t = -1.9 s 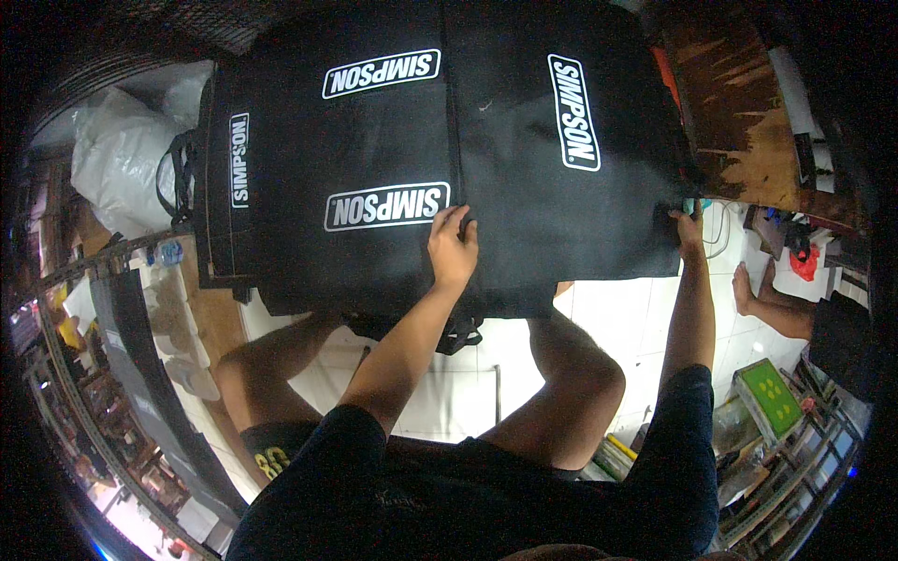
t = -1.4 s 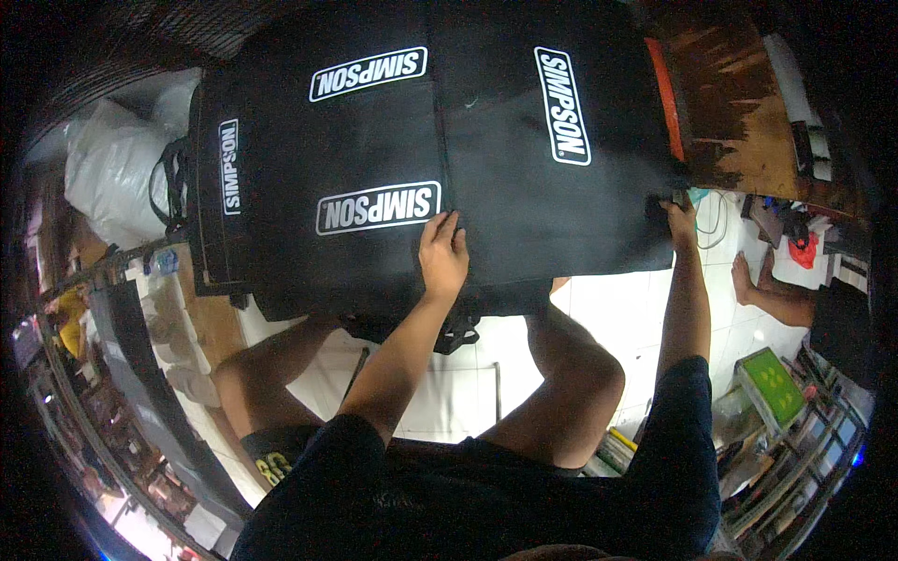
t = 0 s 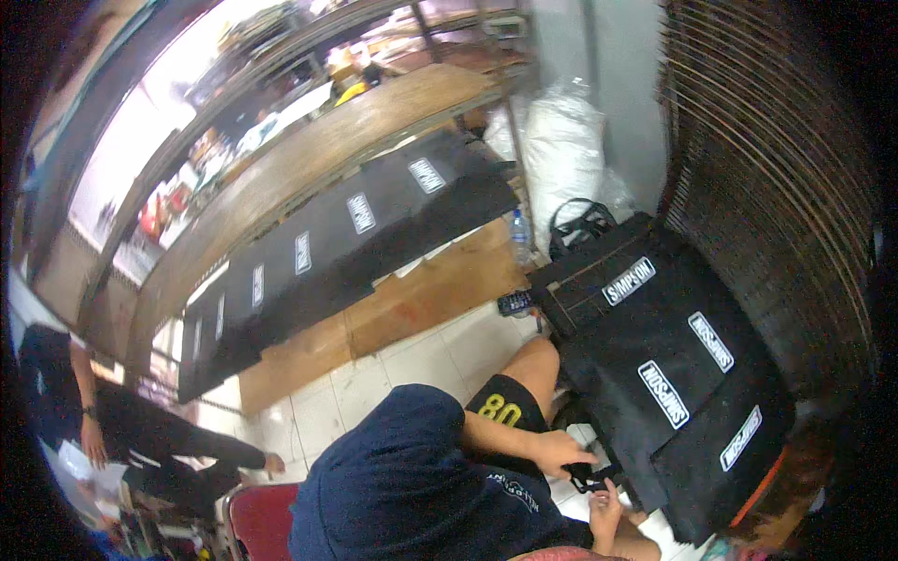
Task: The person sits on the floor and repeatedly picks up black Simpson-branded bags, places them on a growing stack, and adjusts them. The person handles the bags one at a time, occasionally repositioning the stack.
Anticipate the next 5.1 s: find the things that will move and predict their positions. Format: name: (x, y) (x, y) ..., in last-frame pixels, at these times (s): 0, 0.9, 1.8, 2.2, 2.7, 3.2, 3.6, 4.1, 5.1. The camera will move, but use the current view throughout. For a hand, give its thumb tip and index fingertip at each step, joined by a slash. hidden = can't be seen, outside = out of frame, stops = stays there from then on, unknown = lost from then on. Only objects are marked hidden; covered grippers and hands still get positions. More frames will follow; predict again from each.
bunch of black bag straps: (589, 478) (574, 460) stops
left hand: (563, 475)/(597, 458) (563, 473)/(573, 459) (570, 459)/(571, 450) (571, 458)/(573, 447) (569, 463)/(575, 448) stops
right hand: (592, 499)/(610, 480) (572, 482)/(587, 469) (582, 470)/(594, 465) stops

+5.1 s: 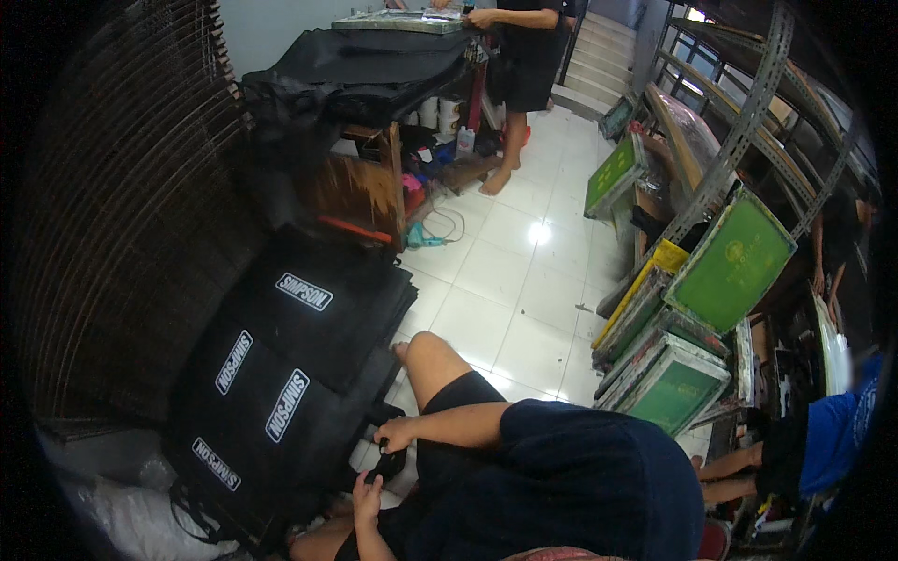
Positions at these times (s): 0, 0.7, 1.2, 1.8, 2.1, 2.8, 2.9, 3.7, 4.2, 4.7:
black Simpson bag: hidden hidden hidden hidden hidden hidden hidden (381, 11) (343, 86) (509, 165)
bunch of black bag straps: (387, 461) (388, 462) (390, 452) (388, 463) (385, 462) (388, 463) (389, 463) (391, 446) (391, 443) (378, 458)
left hand: (382, 476)/(367, 471) (383, 477)/(368, 471) (390, 468)/(380, 465) (382, 476)/(369, 469) (379, 477)/(364, 472) (381, 479)/(366, 473) (381, 479)/(366, 473) (382, 475)/(367, 472) (383, 473)/(371, 472) (304, 396)/(290, 385)
right hand: (387, 454)/(377, 443) (387, 455)/(375, 444) (396, 449)/(384, 439) (391, 453)/(379, 443) (388, 451)/(375, 441) (389, 452)/(376, 441) (389, 452)/(376, 442) (430, 88)/(398, 102) (436, 78)/(429, 79) (560, 4)/outside

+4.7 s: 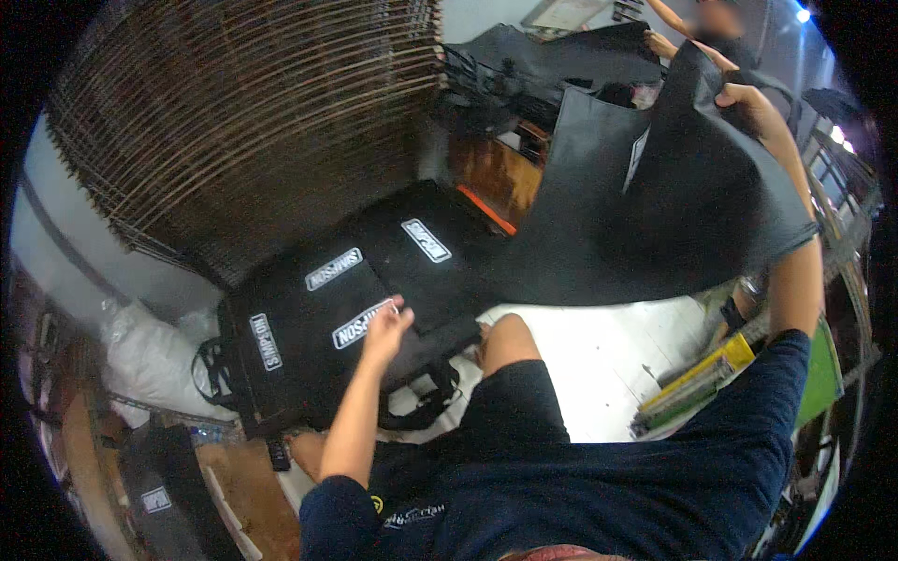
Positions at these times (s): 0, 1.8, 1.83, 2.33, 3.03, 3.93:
black Simpson bag: (659, 203) (683, 225) (684, 232) (622, 241) (222, 280) (257, 344)
left hand: (415, 310)/(406, 298) (695, 127)/(683, 140) (684, 117)/(673, 132) (555, 115)/(559, 141) (133, 309)/(138, 315) (226, 388)/(219, 377)
right hand: (726, 101)/(701, 71) (596, 401)/(555, 400) (590, 400)/(544, 400) (739, 380)/(718, 333) (318, 218)/(303, 204) (332, 357)/(323, 332)

